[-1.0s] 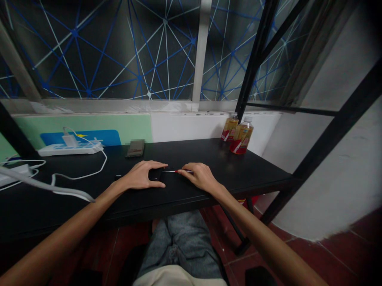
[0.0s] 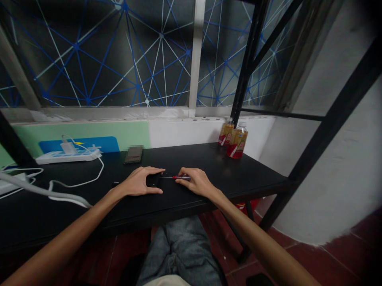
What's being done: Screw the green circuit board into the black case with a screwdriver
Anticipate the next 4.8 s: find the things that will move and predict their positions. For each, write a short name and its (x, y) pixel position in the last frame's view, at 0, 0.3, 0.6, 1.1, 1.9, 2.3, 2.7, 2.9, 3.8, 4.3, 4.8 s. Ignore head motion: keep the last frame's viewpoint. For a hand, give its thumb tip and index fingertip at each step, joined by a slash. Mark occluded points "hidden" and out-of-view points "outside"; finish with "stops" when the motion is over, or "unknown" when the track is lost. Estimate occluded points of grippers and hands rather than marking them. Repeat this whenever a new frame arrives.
left hand: (162, 193)/(166, 170) (163, 192)/(166, 170) (165, 190)/(165, 166) (164, 189)/(166, 168) (165, 189)/(167, 169) (165, 190)/(167, 169) (161, 174)/(163, 167) stops
right hand: (177, 181)/(179, 179) (176, 177)/(177, 178) stops

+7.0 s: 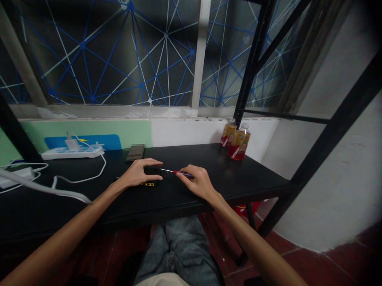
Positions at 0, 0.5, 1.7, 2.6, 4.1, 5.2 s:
red and blue screwdriver: (176, 172) (179, 182) (177, 183) stops
left hand: (162, 179)/(164, 165) (157, 191)/(165, 167) (157, 185)/(165, 167) (159, 184)/(164, 167) (155, 186)/(163, 167) (154, 181)/(162, 166)
right hand: (179, 174)/(178, 175) (179, 182)/(179, 184) (177, 183)/(178, 186) (177, 180)/(182, 190) (176, 189)/(178, 182) (174, 187)/(178, 183)

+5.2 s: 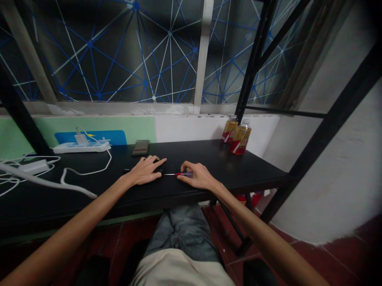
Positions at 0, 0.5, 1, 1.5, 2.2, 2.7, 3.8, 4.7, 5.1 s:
red and blue screwdriver: (179, 174) (179, 175) (178, 175) (178, 175) (179, 175) (179, 175) (188, 164) stops
black case: (153, 169) (154, 169) (152, 169) (152, 169) (153, 170) (152, 170) (148, 168) (135, 173) (145, 174)
left hand: (160, 173)/(166, 159) (161, 175)/(167, 160) (161, 176)/(167, 160) (161, 176)/(166, 160) (160, 177)/(167, 161) (160, 177)/(168, 163) (146, 175)/(151, 159) (138, 190)/(134, 169) (154, 181)/(143, 170)
right hand: (178, 177)/(182, 174) (178, 175)/(182, 176) (178, 175)/(182, 177) (178, 175)/(181, 174) (180, 179)/(182, 173) (179, 179)/(182, 174) (188, 165)/(187, 163) stops

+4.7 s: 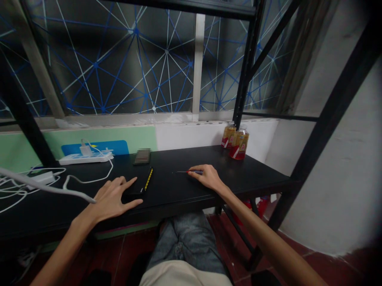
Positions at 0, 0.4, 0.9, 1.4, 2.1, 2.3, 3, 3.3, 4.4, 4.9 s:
red and blue screwdriver: (190, 172) (190, 172) (186, 176) (184, 179) (184, 182) (184, 182) (185, 182) (185, 182) (186, 181) (188, 179)
black case: (137, 183) (146, 183) (155, 181) stops
left hand: (140, 199)/(136, 178) (155, 190)/(144, 179) (167, 182)/(164, 177) (167, 181)/(166, 179) (166, 182)/(167, 182) (166, 182)/(168, 182) (166, 183)/(168, 182) (167, 184)/(168, 184) (168, 187)/(168, 180) (169, 188)/(167, 174)
right hand: (190, 173)/(189, 172) (190, 173)/(188, 172) (186, 178)/(184, 176) (185, 181)/(181, 179) (185, 184)/(182, 180) (185, 185)/(181, 181) (185, 184)/(182, 182) (185, 185)/(182, 182) (187, 184)/(184, 181) (188, 180)/(187, 179)

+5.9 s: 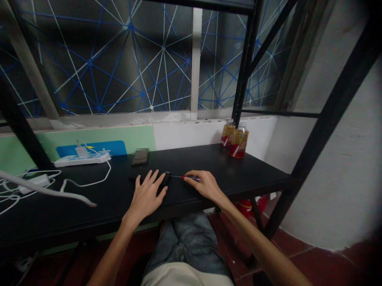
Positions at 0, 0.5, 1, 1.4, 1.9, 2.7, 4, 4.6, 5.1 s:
red and blue screwdriver: (186, 177) (186, 178) (184, 179) (181, 179) stops
right hand: (185, 178)/(184, 177) (187, 181)/(187, 176) (184, 183)/(186, 178) (180, 177)/(186, 181) (180, 175)/(184, 180) (177, 178)/(180, 176) (181, 179)/(182, 176) (181, 179)/(181, 175) (179, 174)/(181, 178)

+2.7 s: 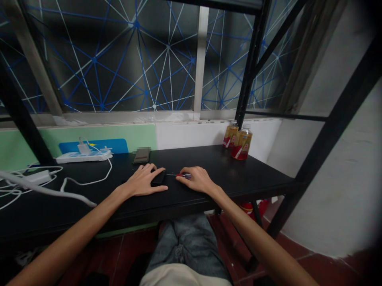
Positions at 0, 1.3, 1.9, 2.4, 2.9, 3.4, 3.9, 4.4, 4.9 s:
red and blue screwdriver: (180, 176) (181, 175) (182, 175) (182, 176) (182, 176) (190, 168) (192, 167) (193, 167) (193, 162)
left hand: (166, 188)/(166, 169) (167, 187)/(166, 170) (167, 187)/(166, 170) (168, 188)/(168, 170) (168, 188)/(167, 170) (166, 167)/(168, 163) (172, 172)/(174, 172) (175, 172)/(176, 173) (177, 159)/(176, 162)
right hand: (178, 177)/(181, 176) (182, 178)/(184, 176) (183, 178)/(183, 175) (181, 173)/(182, 178) (181, 175)/(182, 176) (189, 167)/(190, 171) (191, 165)/(193, 171) (191, 166)/(193, 172) (194, 162)/(193, 166)

